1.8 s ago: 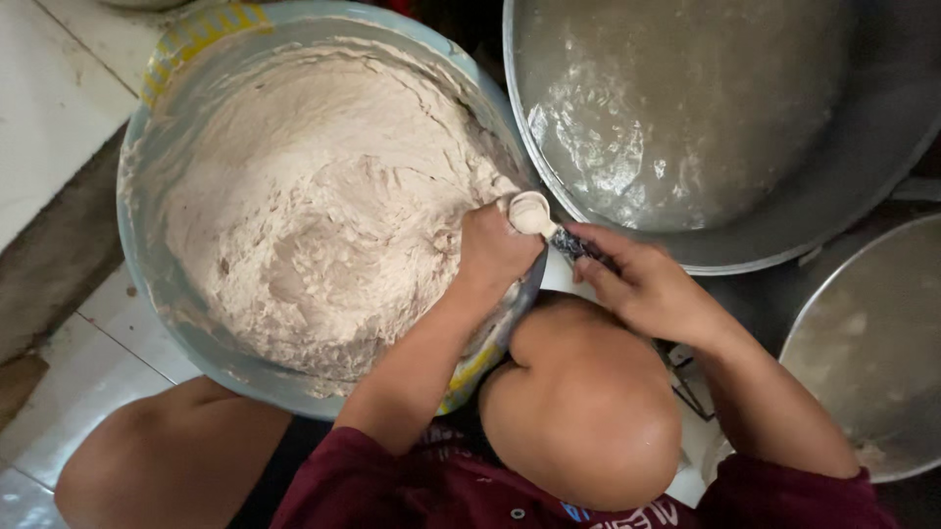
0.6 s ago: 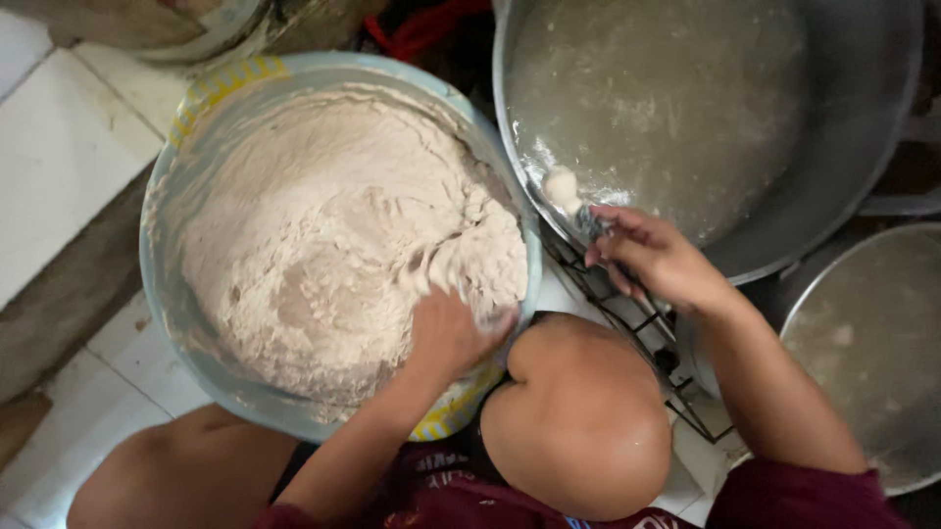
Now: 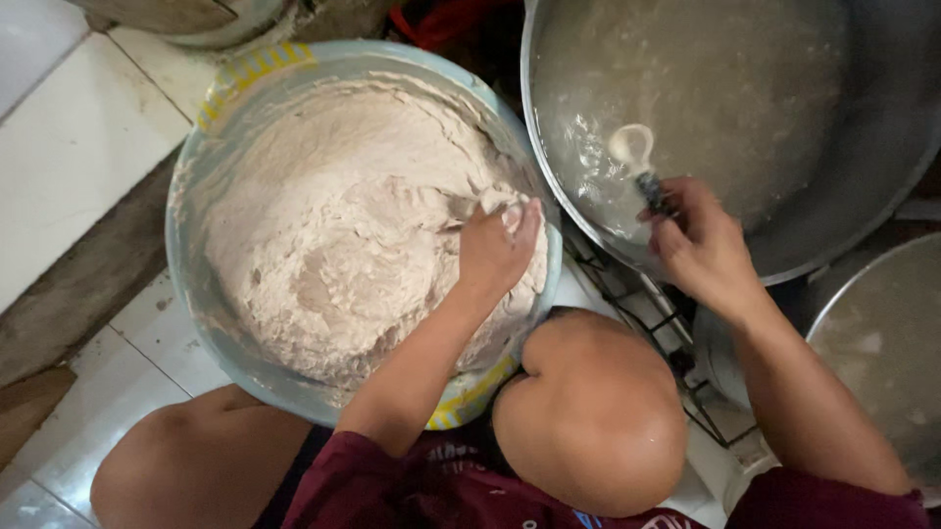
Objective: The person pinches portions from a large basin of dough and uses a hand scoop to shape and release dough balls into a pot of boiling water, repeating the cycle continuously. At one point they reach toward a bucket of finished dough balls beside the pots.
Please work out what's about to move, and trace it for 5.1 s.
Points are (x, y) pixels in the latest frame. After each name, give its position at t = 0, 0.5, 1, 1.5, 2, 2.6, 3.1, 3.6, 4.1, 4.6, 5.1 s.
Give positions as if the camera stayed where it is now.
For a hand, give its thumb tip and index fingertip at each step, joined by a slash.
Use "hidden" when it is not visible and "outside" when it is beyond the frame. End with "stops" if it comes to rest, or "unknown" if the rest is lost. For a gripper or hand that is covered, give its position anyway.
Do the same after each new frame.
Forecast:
small white scoop with black handle: (644, 173) (573, 225) (625, 191) (604, 204) (582, 218) (637, 180) (569, 229) (626, 171) (588, 218) (621, 188) (573, 225)
left hand: (542, 201)/(523, 207) (569, 216)/(549, 202) (560, 201)/(540, 207) (562, 209)/(541, 200) (561, 210)/(542, 205) (568, 210)/(547, 202) (563, 214)/(537, 202) (551, 210)/(509, 214) (565, 209)/(545, 203) (563, 211)/(540, 202) (560, 214)/(548, 207)
right hand: (649, 207)/(646, 180) (616, 247)/(599, 221) (642, 223)/(636, 198) (628, 238)/(614, 202) (623, 241)/(611, 207) (643, 222)/(644, 183) (611, 247)/(594, 227) (638, 214)/(642, 176) (621, 243)/(616, 213) (635, 229)/(632, 191) (613, 245)/(600, 211)

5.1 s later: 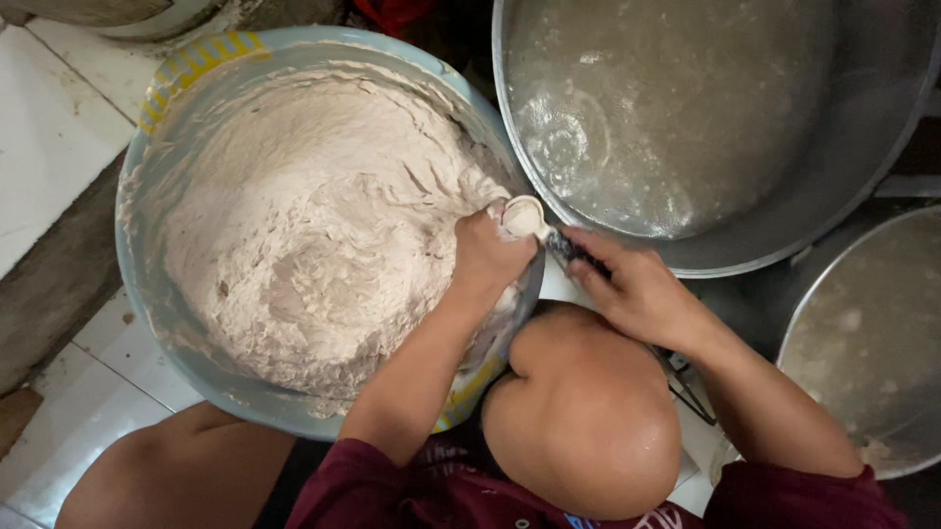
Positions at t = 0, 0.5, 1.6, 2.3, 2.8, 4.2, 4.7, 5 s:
small white scoop with black handle: (547, 234) (605, 184) (587, 208) (620, 159) (607, 175) (546, 231) (615, 172) (549, 231)
left hand: (533, 219)/(521, 211) (538, 220)/(515, 210) (530, 218)/(511, 218) (407, 73)/(338, 71) (531, 188)/(510, 190) (537, 213)/(522, 203) (536, 201)/(516, 205) (540, 210)/(527, 204)
right hand: (591, 256)/(576, 217) (617, 229)/(610, 182) (607, 246)/(598, 210) (628, 207)/(625, 155) (622, 219)/(620, 197) (594, 252)/(575, 226) (622, 223)/(620, 188) (594, 251)/(578, 216)

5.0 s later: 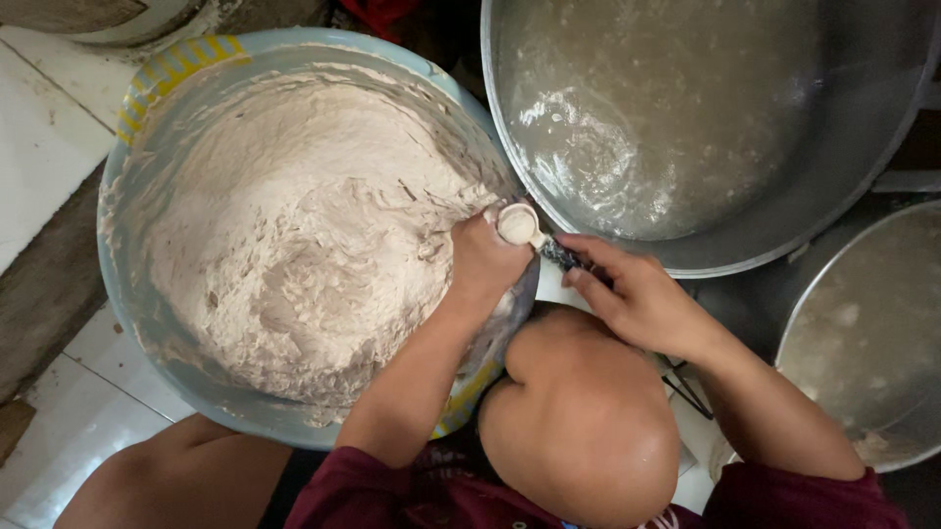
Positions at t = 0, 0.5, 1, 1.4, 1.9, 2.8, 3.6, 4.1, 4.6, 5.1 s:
small white scoop with black handle: (541, 242) (603, 183) (542, 242) (591, 168) (594, 192) (608, 180) (600, 189) (537, 247) (608, 180) (540, 248)
left hand: (532, 219)/(518, 213) (539, 222)/(511, 212) (534, 228)/(514, 218) (506, 206)/(448, 189) (526, 206)/(505, 212) (520, 211)/(502, 219) (527, 222)/(509, 214) (528, 226)/(516, 216) (530, 226)/(509, 230) (529, 229)/(516, 222)
right hand: (587, 263)/(570, 227) (619, 231)/(618, 190) (589, 263)/(566, 239) (601, 207)/(601, 169) (613, 227)/(604, 201) (620, 229)/(615, 192) (615, 233)/(608, 190) (583, 265)/(564, 234) (621, 228)/(619, 185) (587, 266)/(569, 239)

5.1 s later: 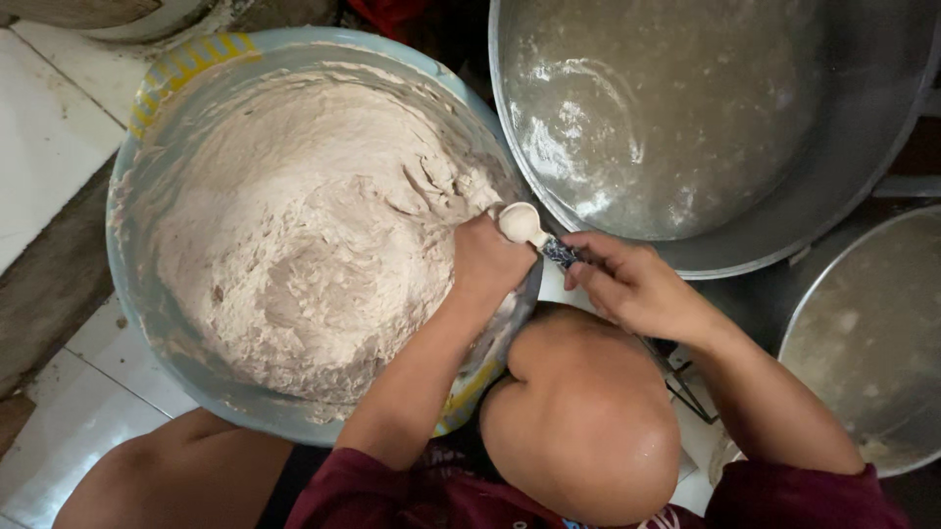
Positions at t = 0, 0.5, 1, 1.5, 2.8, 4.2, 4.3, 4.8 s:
small white scoop with black handle: (543, 241) (600, 159) (567, 222) (585, 192) (608, 175) (540, 238) (546, 226) (590, 149)
left hand: (531, 222)/(518, 215) (519, 195)/(488, 177) (534, 211)/(508, 214) (522, 213)/(505, 206) (526, 213)/(508, 219) (532, 228)/(492, 201) (504, 206)/(456, 184) (521, 209)/(484, 200)
right hand: (589, 259)/(572, 232) (614, 203)/(618, 162) (604, 248)/(593, 214) (606, 234)/(599, 196) (622, 228)/(614, 198) (585, 262)/(564, 232) (585, 251)/(565, 222) (614, 192)/(620, 155)

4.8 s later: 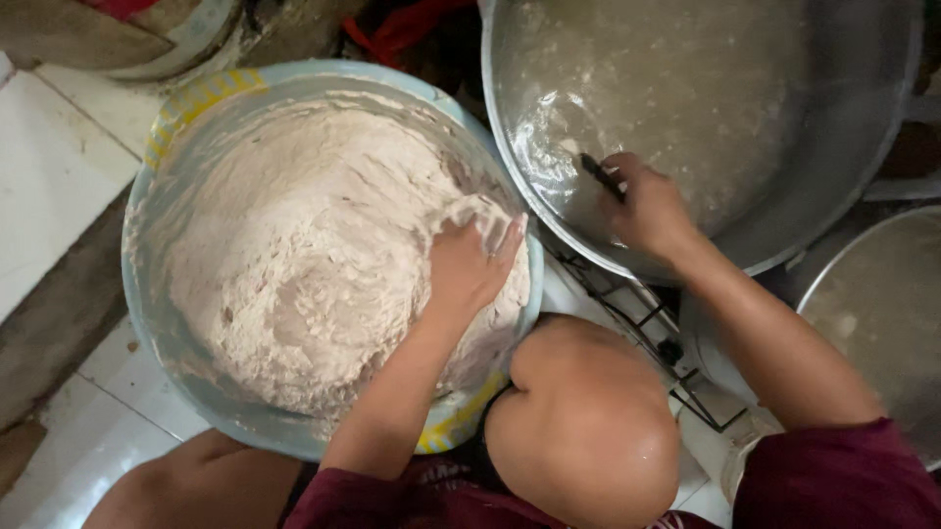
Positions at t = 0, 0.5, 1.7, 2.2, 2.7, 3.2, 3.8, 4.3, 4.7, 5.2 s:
small white scoop with black handle: (585, 162) (551, 237) (534, 259) (606, 178) (539, 259) (604, 187) (552, 238) (576, 148) (617, 135) (547, 234)
left hand: (520, 222)/(484, 214) (532, 234)/(507, 224) (532, 230)/(515, 235) (525, 230)/(508, 230) (529, 251)/(518, 240) (526, 234)/(507, 237) (521, 252)/(492, 243) (524, 248)/(466, 248) (506, 183)/(481, 182) (527, 229)/(506, 222)
right hand: (610, 202)/(614, 167) (593, 263)/(584, 229) (580, 272)/(557, 245) (620, 231)/(611, 196) (585, 275)/(561, 249) (619, 236)/(610, 202) (587, 260)/(564, 234) (601, 176)/(600, 144) (609, 184)/(631, 146) (580, 265)/(570, 225)

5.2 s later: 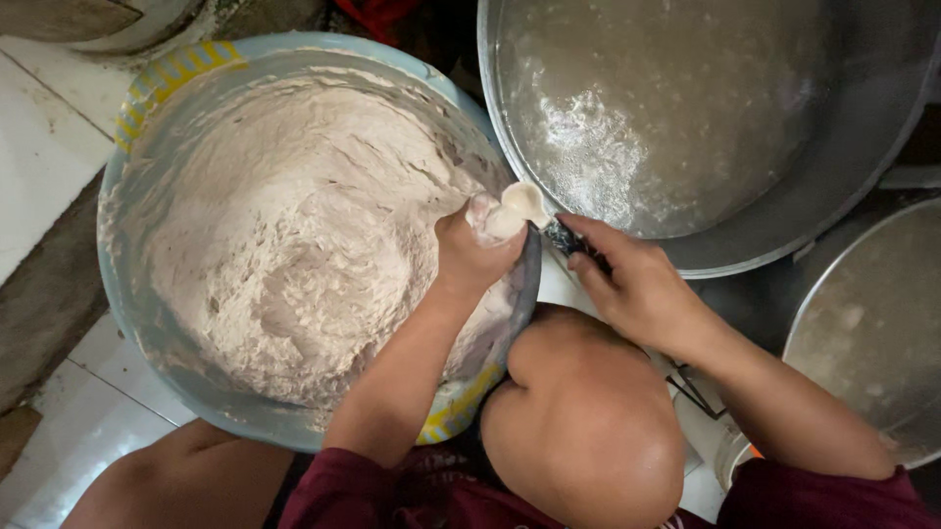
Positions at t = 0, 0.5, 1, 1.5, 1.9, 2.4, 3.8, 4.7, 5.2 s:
small white scoop with black handle: (547, 223) (586, 176) (543, 231) (595, 175) (551, 226) (599, 180) (643, 198) (705, 225) (692, 154)
left hand: (526, 217)/(504, 210) (520, 206)/(505, 199) (528, 215)/(510, 208) (535, 219)/(514, 206) (534, 221)/(515, 211) (539, 228)/(510, 216) (574, 323)/(584, 312) (533, 364)/(524, 359) (475, 65)/(457, 65)
right hand: (581, 257)/(572, 214) (603, 221)/(595, 172) (580, 255)/(570, 211) (615, 224)/(609, 173) (590, 253)/(581, 208) (614, 232)/(611, 182) (661, 241)/(666, 195) (708, 269)/(706, 226) (692, 212)/(700, 171)

